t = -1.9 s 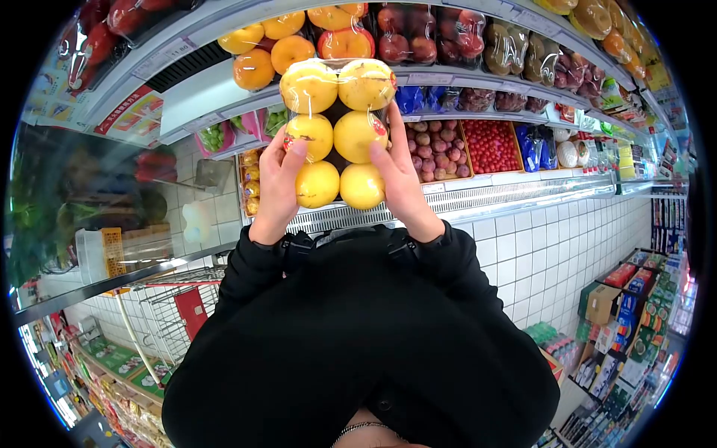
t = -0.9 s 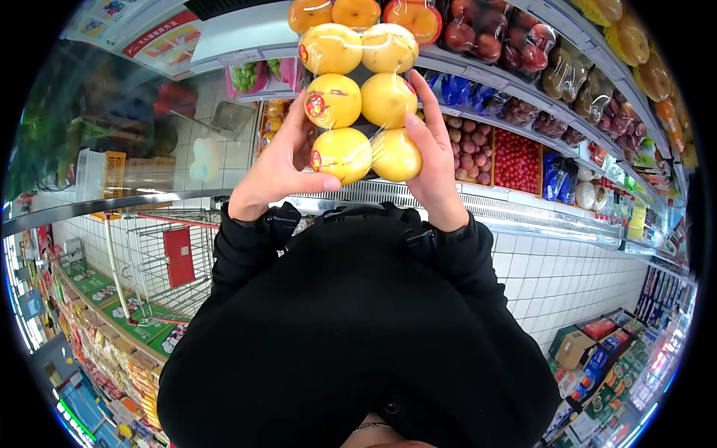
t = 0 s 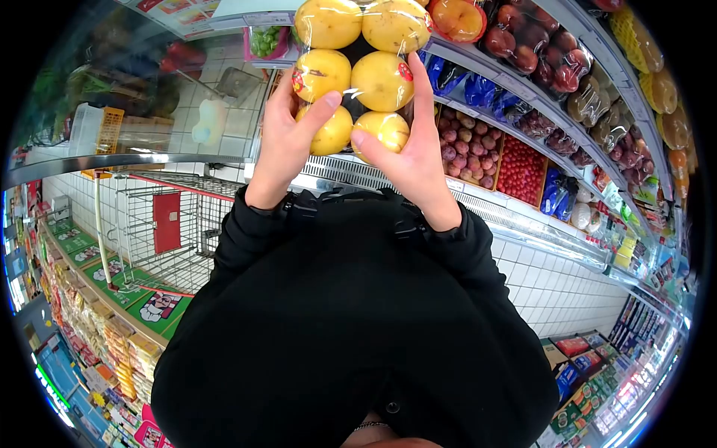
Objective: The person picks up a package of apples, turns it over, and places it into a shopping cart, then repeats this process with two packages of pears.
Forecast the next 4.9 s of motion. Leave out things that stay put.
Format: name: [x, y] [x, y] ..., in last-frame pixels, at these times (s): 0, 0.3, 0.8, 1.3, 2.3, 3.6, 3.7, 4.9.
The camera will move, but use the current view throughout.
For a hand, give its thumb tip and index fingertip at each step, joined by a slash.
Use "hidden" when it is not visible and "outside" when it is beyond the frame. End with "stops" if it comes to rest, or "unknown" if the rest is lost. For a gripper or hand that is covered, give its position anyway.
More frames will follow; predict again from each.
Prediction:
plastic-wrapped tray of six yellow fruits: [355, 78] [356, 80] [350, 85] [342, 91] [343, 106] [358, 128] [357, 126] [321, 125]
left hand: [339, 95]/[329, 70] [335, 97]/[328, 69] [305, 88]/[321, 71] [283, 86]/[316, 77] [296, 114]/[310, 87] [285, 95]/[327, 79] [281, 88]/[328, 75] [305, 110]/[305, 80]
right hand: [358, 137]/[412, 55] [378, 124]/[415, 59] [396, 130]/[413, 69] [375, 170]/[400, 83] [355, 169]/[416, 79] [400, 135]/[441, 59] [400, 137]/[439, 60] [338, 136]/[341, 92]

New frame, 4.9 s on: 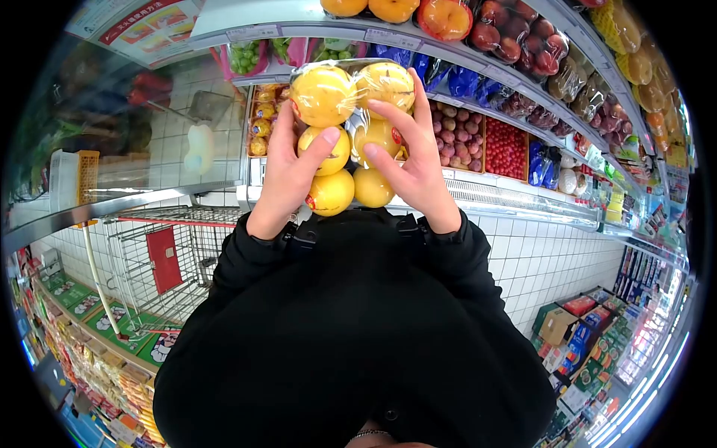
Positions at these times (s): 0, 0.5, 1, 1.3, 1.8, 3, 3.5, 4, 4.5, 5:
plastic-wrapped tray of six yellow fruits: [351, 140] [363, 156] [439, 180] [418, 194] [336, 256] [265, 267] [280, 266] stops
left hand: [335, 127]/[323, 95] [351, 146]/[338, 111] [423, 159]/[413, 132] [395, 182]/[388, 157] [267, 281]/[283, 242] [263, 287]/[278, 278] [272, 285]/[289, 282] [277, 283]/[295, 278] [276, 282]/[290, 280] [280, 278]/[288, 285]
right hand: [369, 150]/[370, 105] [385, 153]/[413, 100] [476, 179]/[480, 131] [459, 208]/[443, 165] [387, 275]/[359, 211] [249, 265]/[252, 254] [268, 261]/[273, 253] [269, 260]/[266, 250] [269, 258]/[268, 248] [273, 262]/[272, 251]

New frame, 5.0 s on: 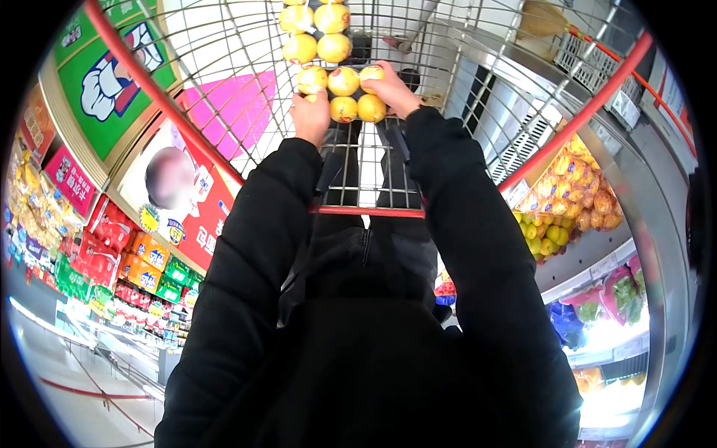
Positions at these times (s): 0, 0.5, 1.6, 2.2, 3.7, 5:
left hand: [323, 91]/[302, 96] [326, 98]/[304, 90] [339, 69]/[323, 53] [578, 300]/[589, 232] [624, 382]/[633, 383] unknown
right hand: [361, 82]/[375, 65] [355, 82]/[372, 58] [478, 128]/[474, 94] [535, 363]/[543, 350] [582, 394]/[592, 387] unknown

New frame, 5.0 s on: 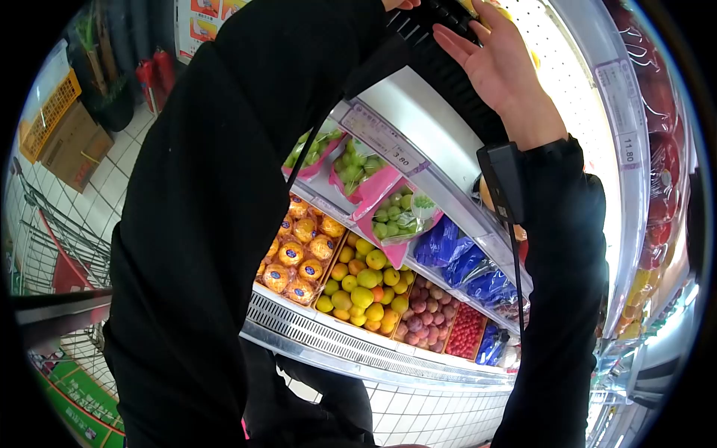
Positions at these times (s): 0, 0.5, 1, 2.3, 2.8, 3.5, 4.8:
plastic-wrapped black tray of six yellow fruits with red stickers: hidden hidden hidden [478, 10] [461, 7] [471, 8] [500, 271]

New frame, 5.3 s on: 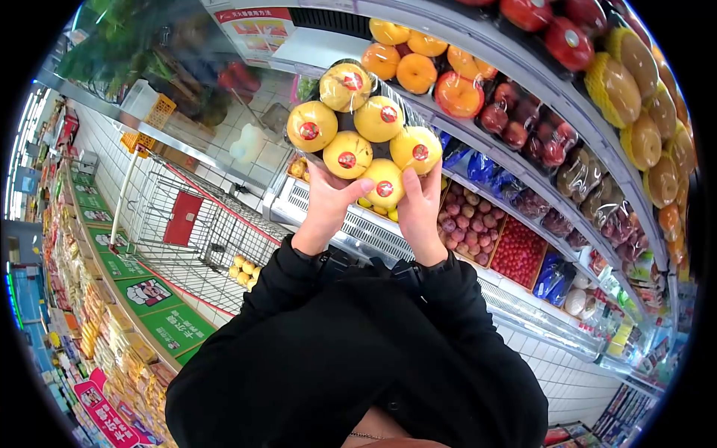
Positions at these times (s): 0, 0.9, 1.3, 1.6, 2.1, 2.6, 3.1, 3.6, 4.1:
plastic-wrapped black tray of six yellow fruits with red stickers: [364, 136] [391, 157] [364, 128] [356, 126] [364, 134] [376, 148] [368, 146] stops
left hand: [370, 183]/[340, 136] [361, 163]/[337, 99] [328, 144]/[311, 76] [323, 141]/[308, 74] [330, 145]/[316, 78] [335, 142]/[332, 84] [328, 135]/[327, 90] [327, 165]/[318, 89] [328, 175]/[312, 94]
right hand: [407, 168]/[421, 141] [453, 163]/[460, 141] [431, 127]/[442, 106] [421, 124]/[437, 102] [421, 132]/[440, 113] [453, 152]/[457, 132] [407, 184]/[459, 143] [393, 196]/[466, 139] [382, 199]/[456, 136]

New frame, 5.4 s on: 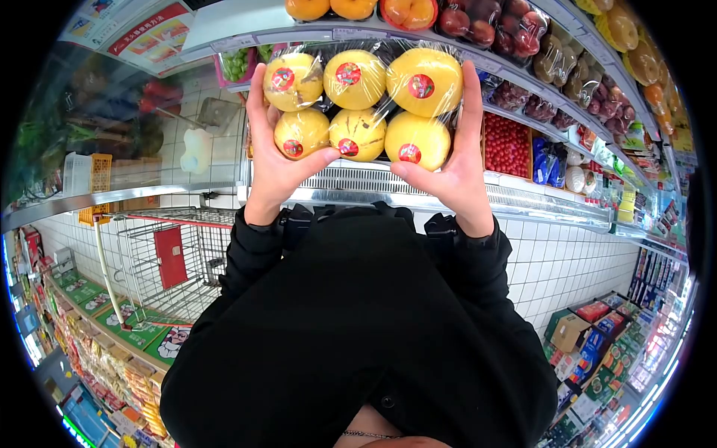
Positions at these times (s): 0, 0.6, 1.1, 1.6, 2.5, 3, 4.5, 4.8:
plastic-wrapped black tray of six yellow fruits with red stickers: [358, 108] [372, 109] [383, 110] [383, 111] [392, 136] [415, 135] [466, 158] [473, 175]
left hand: [341, 151]/[262, 66] [351, 157]/[265, 71] [351, 128]/[289, 55] [340, 113]/[304, 63] [326, 97]/[354, 86] [408, 159]/[382, 122] [461, 176]/[440, 132] [467, 203]/[456, 144]
right hand: [392, 166]/[465, 62] [414, 135]/[475, 61] [458, 126]/[482, 75] [420, 180]/[468, 83] [451, 150]/[434, 109] [464, 153]/[463, 109] [506, 165]/[498, 117] [507, 167]/[511, 117]

